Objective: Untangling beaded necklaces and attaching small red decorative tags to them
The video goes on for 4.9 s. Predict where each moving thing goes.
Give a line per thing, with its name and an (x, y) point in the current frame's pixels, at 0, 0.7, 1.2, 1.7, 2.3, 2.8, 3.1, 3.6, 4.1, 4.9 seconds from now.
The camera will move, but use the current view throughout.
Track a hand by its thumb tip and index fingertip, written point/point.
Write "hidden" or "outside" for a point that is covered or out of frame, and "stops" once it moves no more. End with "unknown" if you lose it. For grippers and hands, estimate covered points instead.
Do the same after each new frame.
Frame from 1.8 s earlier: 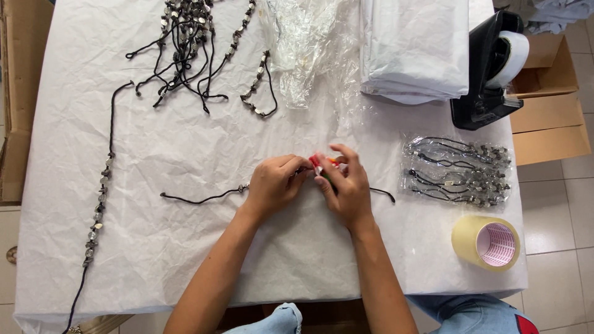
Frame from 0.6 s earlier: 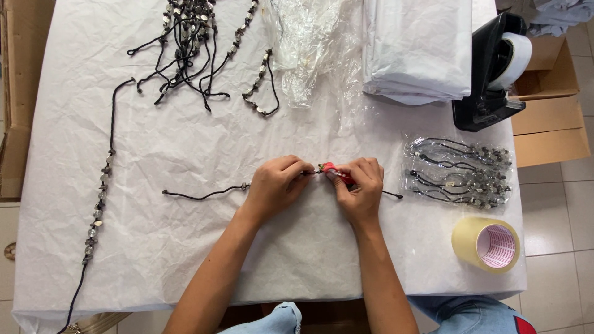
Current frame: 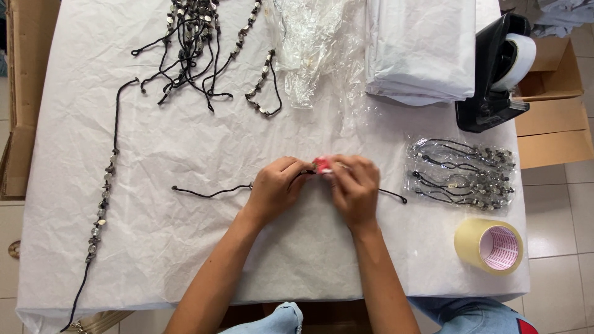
small red patterned cloth: (324, 166) (331, 173) (324, 179) (324, 172) (330, 172) (332, 170) (342, 168) (321, 171) (318, 177) (324, 177)
right hand: (329, 170)/(330, 162) (328, 173)/(332, 167) (312, 181)/(317, 180) (321, 172)/(324, 173) (330, 170)/(325, 169) (338, 165)/(328, 163) (350, 165)/(338, 161) (325, 166)/(323, 163) (315, 177)/(313, 170) (320, 176)/(321, 172)

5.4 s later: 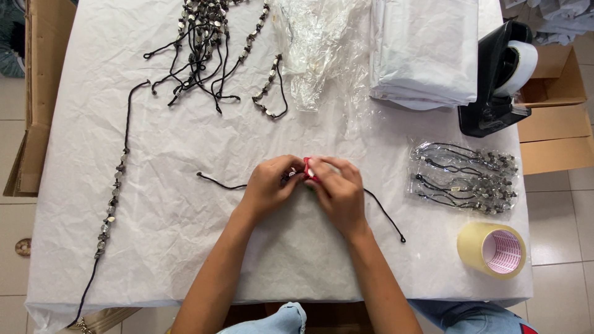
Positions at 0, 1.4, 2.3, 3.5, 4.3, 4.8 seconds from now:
black cord necklace with metallic beads: (299, 172) (313, 174) (306, 177) stops
small red patterned cloth: (310, 170) (338, 165) (319, 181) (324, 178) (341, 164) (303, 171)
left hand: (305, 176)/(306, 168) (297, 175)/(299, 171) (299, 178)/(301, 175) (295, 180)/(296, 172) stops
right hand: (312, 176)/(313, 161) (337, 165)/(339, 158) (308, 182)/(317, 179) (315, 176)/(322, 175) (349, 162)/(347, 152) (306, 175)/(304, 157)

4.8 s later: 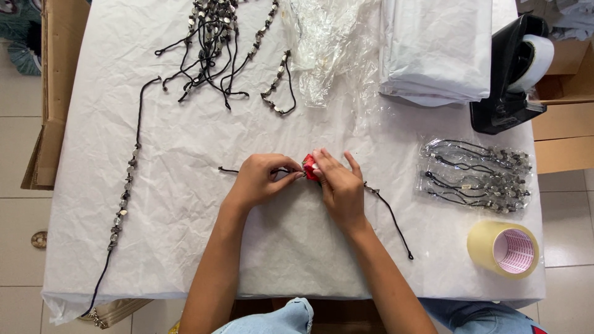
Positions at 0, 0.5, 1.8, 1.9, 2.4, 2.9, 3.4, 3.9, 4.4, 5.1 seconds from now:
black cord necklace with metallic beads: (317, 174) (317, 174) (319, 174) (319, 174) (320, 175) (328, 176) (328, 176) (339, 179) stops
small red patterned cloth: (311, 167) (310, 172) (315, 167) (316, 165) (310, 178) (323, 176) (318, 169) (310, 178) (315, 175) (318, 170)
right hand: (314, 171)/(312, 153) (303, 178)/(306, 168) (316, 167)/(314, 161) (318, 166)/(316, 158) (310, 175)/(308, 168) (323, 166)/(323, 170) (321, 167)/(320, 155) (312, 176)/(315, 174) (312, 170)/(321, 172) (319, 167)/(323, 167)

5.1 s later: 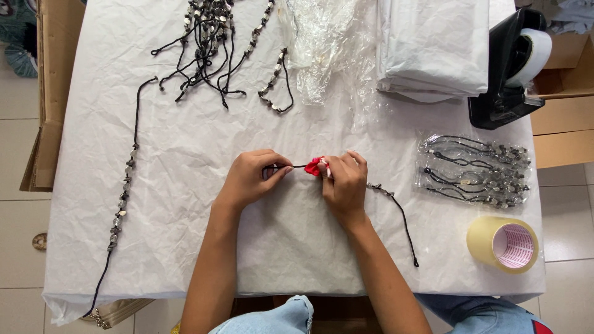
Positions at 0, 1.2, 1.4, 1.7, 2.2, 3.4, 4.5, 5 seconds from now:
black cord necklace with metallic beads: (340, 176) (334, 168) (334, 169) (334, 170) (333, 171) (352, 169) (337, 171) (338, 171)
small red patterned cloth: (316, 167) (278, 152) (296, 159) (293, 157) hidden (245, 144) (308, 171) (306, 171)
left hand: (287, 169)/(289, 167) (269, 151)/(281, 138) (296, 166)/(303, 153) (304, 168)/(309, 165) (303, 166)/(307, 167) (253, 140)/(253, 134) (317, 169)/(318, 160) (315, 167)/(317, 159)
right hand: (317, 164)/(322, 164) (316, 164)/(318, 150) (310, 166)/(311, 158) (315, 164)/(315, 165) (311, 167)/(314, 163) (337, 158)/(338, 157) (324, 165)/(320, 163) (327, 164)/(321, 163)

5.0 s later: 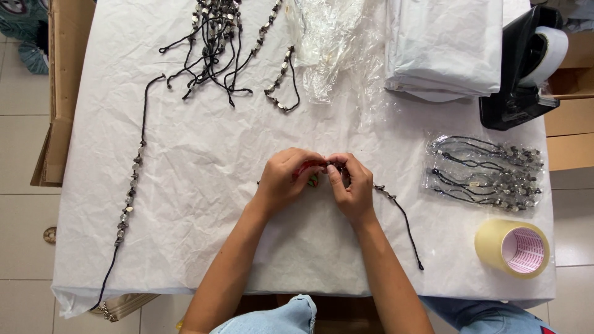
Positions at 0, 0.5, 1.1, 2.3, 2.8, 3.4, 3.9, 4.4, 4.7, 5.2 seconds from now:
black cord necklace with metallic beads: (343, 171) (343, 172) (344, 172) (358, 170) (362, 169) (355, 169) (343, 172) (353, 170) (364, 170) (374, 168)
small red patterned cloth: (312, 170) (312, 163) (319, 162) (283, 169) (259, 162) (233, 144) (304, 162) (305, 169) (293, 168) (282, 161)
left hand: (321, 166)/(322, 159) (301, 151)/(303, 146) (315, 159)/(321, 150) (296, 162)/(293, 158) (272, 150)/(268, 151) (224, 125)/(226, 142) (310, 157)/(312, 151) (314, 168)/(314, 161) (301, 164)/(299, 160) (282, 150)/(281, 151)
right hand: (332, 163)/(326, 163) (329, 165)/(325, 165) (330, 166)/(327, 164) (347, 157)/(343, 156) (351, 155)/(347, 153) (341, 157)/(339, 157) (328, 164)/(326, 163) (338, 160)/(335, 159) (354, 156)/(350, 155) (368, 160)/(366, 155)

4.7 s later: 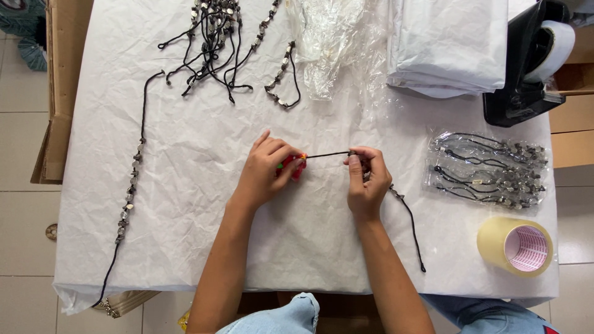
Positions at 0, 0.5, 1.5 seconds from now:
black cord necklace with metallic beads: (365, 167) (375, 166) (261, 209)
small red patterned cloth: (293, 166) (282, 158) (235, 165)
left hand: (301, 162)/(299, 157) (281, 148)/(281, 148) (189, 217)/(204, 235)
right hand: (355, 154)/(350, 152) (369, 157)/(367, 152) (337, 210)/(334, 220)

